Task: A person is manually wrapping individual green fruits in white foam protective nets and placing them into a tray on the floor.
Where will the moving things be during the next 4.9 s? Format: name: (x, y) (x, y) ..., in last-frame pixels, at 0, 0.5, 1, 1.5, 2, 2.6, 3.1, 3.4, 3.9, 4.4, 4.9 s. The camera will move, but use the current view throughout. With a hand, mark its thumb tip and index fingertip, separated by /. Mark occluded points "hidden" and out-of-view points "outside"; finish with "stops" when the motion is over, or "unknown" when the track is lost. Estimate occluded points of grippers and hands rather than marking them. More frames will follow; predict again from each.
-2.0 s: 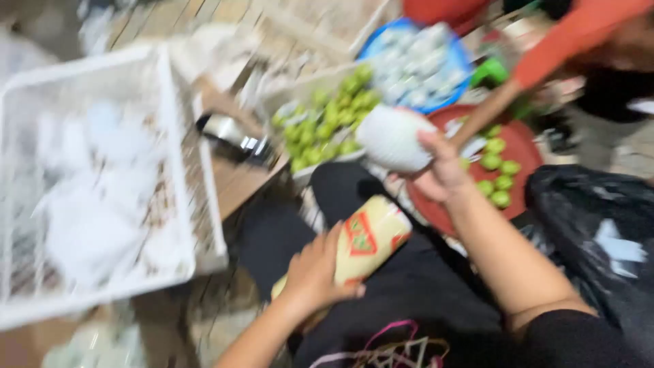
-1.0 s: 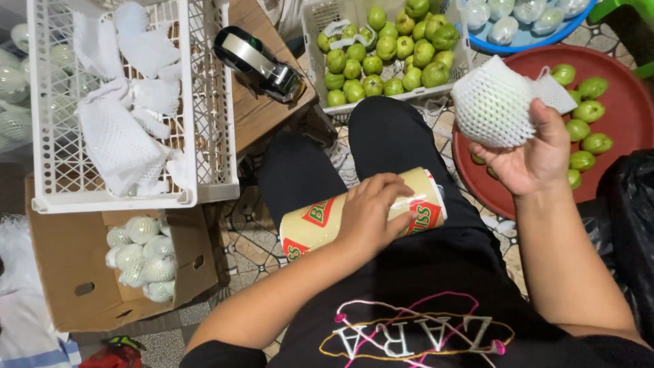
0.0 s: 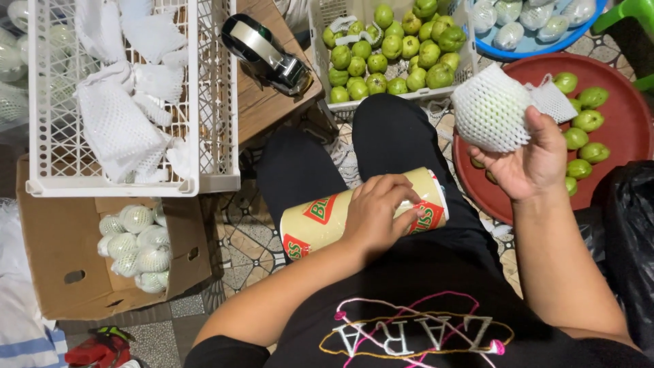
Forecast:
green guava in white foam net: (493, 110) (493, 112) (491, 116) (471, 214) (441, 212) (368, 131) (348, 202) (355, 206) (354, 220) (346, 229) (355, 222)
roll of cling film: (363, 216) (363, 215) (362, 217) (359, 211) (360, 206) (345, 204) (317, 244) stops
left hand: (418, 212)/(413, 203) (413, 202)/(415, 192) (409, 199)/(408, 191) (409, 198)/(406, 193) (395, 235)/(393, 196) (381, 208)/(373, 211) (404, 258)/(410, 257) (356, 149)/(359, 163) (364, 181)/(367, 181) (359, 276)/(343, 180) (320, 184)/(349, 214)
right hand: (532, 115)/(497, 92) (531, 117)/(498, 97) (530, 126)/(496, 99) (507, 241)/(448, 182) (464, 250)/(427, 177) (391, 125)/(360, 104) (376, 223)/(360, 220) (375, 180)/(370, 179) (349, 265)/(325, 216) (355, 258)/(335, 235) (366, 255)/(338, 192)

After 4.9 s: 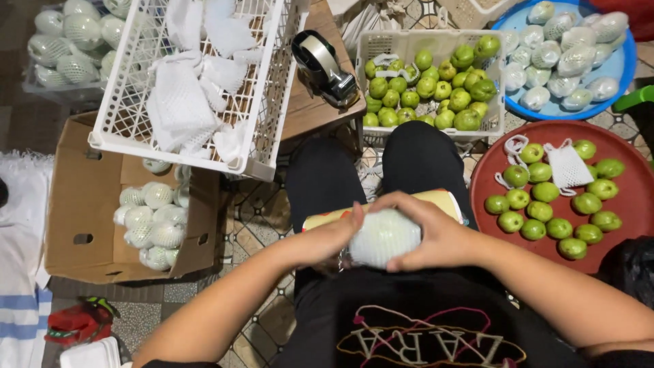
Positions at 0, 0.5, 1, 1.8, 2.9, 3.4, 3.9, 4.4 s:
green guava in white foam net: (384, 238) (375, 235) (380, 231) (370, 199) (385, 237) (366, 182) (376, 174) (378, 189)
roll of cling film: (383, 218) (383, 218) (390, 231) (382, 233) stops
blue-handled knife: hidden hidden hidden (455, 240) hidden (497, 214) hidden hidden
left hand: (362, 195)/(375, 230) (382, 270)/(377, 205) (385, 269)/(378, 203) (378, 232)/(368, 175) (391, 297)/(390, 191) (340, 174)/(357, 142) (398, 205)/(365, 155) (394, 218)/(360, 161)
right hand: (389, 271)/(372, 208) (473, 184)/(465, 158) (441, 231)/(436, 192) (499, 256)/(485, 233) (354, 209)/(354, 209) (529, 212)/(528, 204) (443, 184)/(440, 162) (404, 172)/(404, 172)

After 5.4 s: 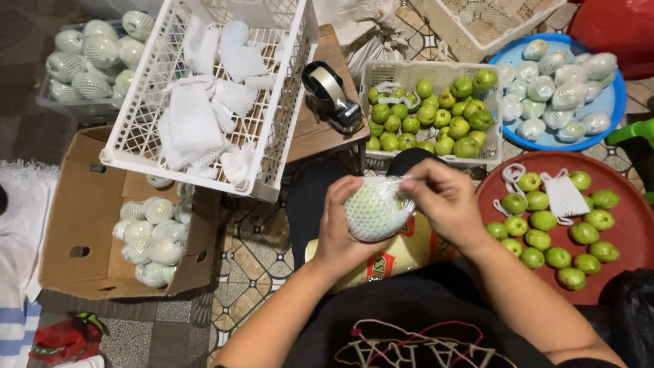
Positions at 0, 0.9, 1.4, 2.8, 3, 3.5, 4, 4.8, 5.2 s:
green guava in white foam net: (377, 209) (390, 229) (384, 186) (348, 194) (348, 195) (348, 195) (353, 196) stops
left hand: (392, 235)/(360, 183) (366, 192)/(399, 206) (366, 171)/(372, 182) (316, 181)/(358, 186) (316, 183)/(356, 187) (318, 184)/(350, 183) (329, 190)/(350, 188) (346, 191)/(351, 183) (334, 187)/(351, 184)
right hand: (401, 185)/(400, 188) (409, 187)/(379, 205) (368, 210)/(384, 162) (360, 97)/(360, 96) (360, 110)/(364, 118) (361, 113)/(366, 116) (364, 107)/(369, 115) (364, 163)/(353, 151) (360, 185)/(345, 171)

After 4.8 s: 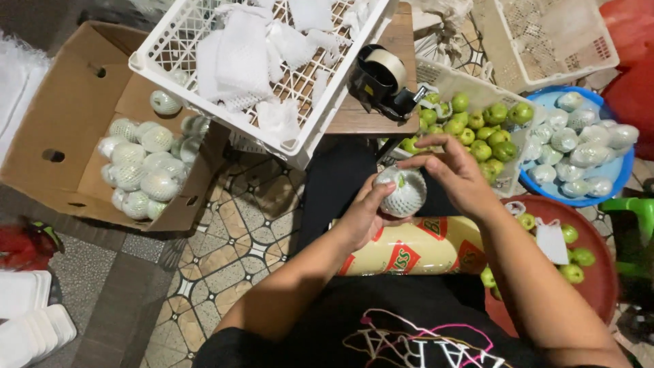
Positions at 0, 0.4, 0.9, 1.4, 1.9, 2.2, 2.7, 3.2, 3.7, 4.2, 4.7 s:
green guava in white foam net: (401, 191) (401, 193) (396, 190) (399, 190) (395, 190) (396, 187) (416, 200) (414, 205) (409, 206) (405, 200) (430, 207)
left hand: (393, 181)/(393, 174) (382, 173)/(394, 174) (394, 187)/(385, 169) (394, 197)/(384, 168) (401, 193)/(382, 170) (405, 198)/(378, 167) (423, 232)/(392, 156) (419, 236)/(419, 180) (415, 235)/(411, 178) (414, 228)/(404, 173) (442, 232)/(424, 205)
right hand: (431, 159)/(419, 142) (422, 181)/(408, 161) (412, 183)/(415, 193) (408, 181)/(411, 193) (412, 196)/(419, 206) (427, 194)/(433, 197) (421, 237)/(430, 171) (446, 185)/(445, 182) (448, 196)/(444, 203) (433, 198)/(435, 204) (454, 207)/(438, 218)

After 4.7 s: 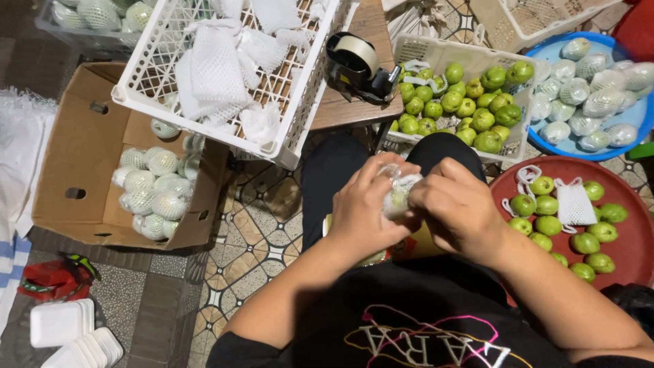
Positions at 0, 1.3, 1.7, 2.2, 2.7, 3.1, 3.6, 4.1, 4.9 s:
green guava in white foam net: (400, 196) (381, 190) (387, 192) (410, 208) (412, 179) (424, 186) (424, 187) (420, 177) (376, 182)
left hand: (419, 218)/(397, 195) (398, 207)/(385, 182) (383, 187)/(386, 184) (386, 189)/(380, 180) (372, 159)/(376, 182) (396, 198)/(395, 200) (419, 180)/(410, 187) (420, 192)/(390, 163) (348, 176)/(386, 176)
right hand: (417, 194)/(406, 207) (398, 177)/(393, 183) (386, 176)/(387, 180) (429, 193)/(395, 172) (402, 215)/(439, 138) (455, 173)/(434, 144) (452, 175)/(420, 149) (453, 171)/(430, 137) (383, 78)/(385, 84)

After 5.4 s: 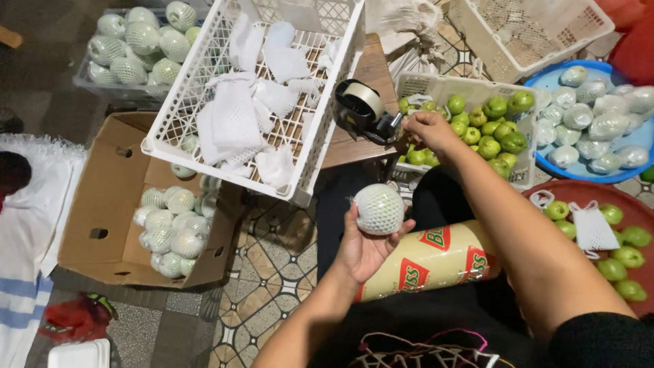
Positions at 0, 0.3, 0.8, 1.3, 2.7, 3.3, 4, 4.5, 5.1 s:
green guava in white foam net: (379, 210) (376, 214) (382, 216) (378, 218) (394, 225) (188, 201) hidden hidden hidden
roll of cling film: (427, 261) (427, 261) (427, 261) (427, 261) (427, 261) (411, 272) (398, 270) (413, 263) (412, 268)
empty white foam net: (276, 97) (276, 97) (276, 97) (276, 97) (276, 97) (276, 97) (276, 97) (281, 84) (317, 6)
left hand: (352, 203)/(391, 204) (349, 207)/(386, 206) (375, 213)/(372, 194) (380, 220)/(367, 195) (395, 248)/(376, 201) (167, 204)/(182, 194) (188, 179)/(170, 168) (275, 84)/(271, 69) (297, 17)/(295, 12)
right hand: (403, 123)/(407, 129) (398, 132)/(400, 134) (416, 164)/(410, 154) (389, 224)/(369, 195) (417, 242)/(409, 202) (429, 247)/(435, 238) (414, 241)/(424, 244) (428, 240)/(429, 228) (426, 239)/(421, 225)

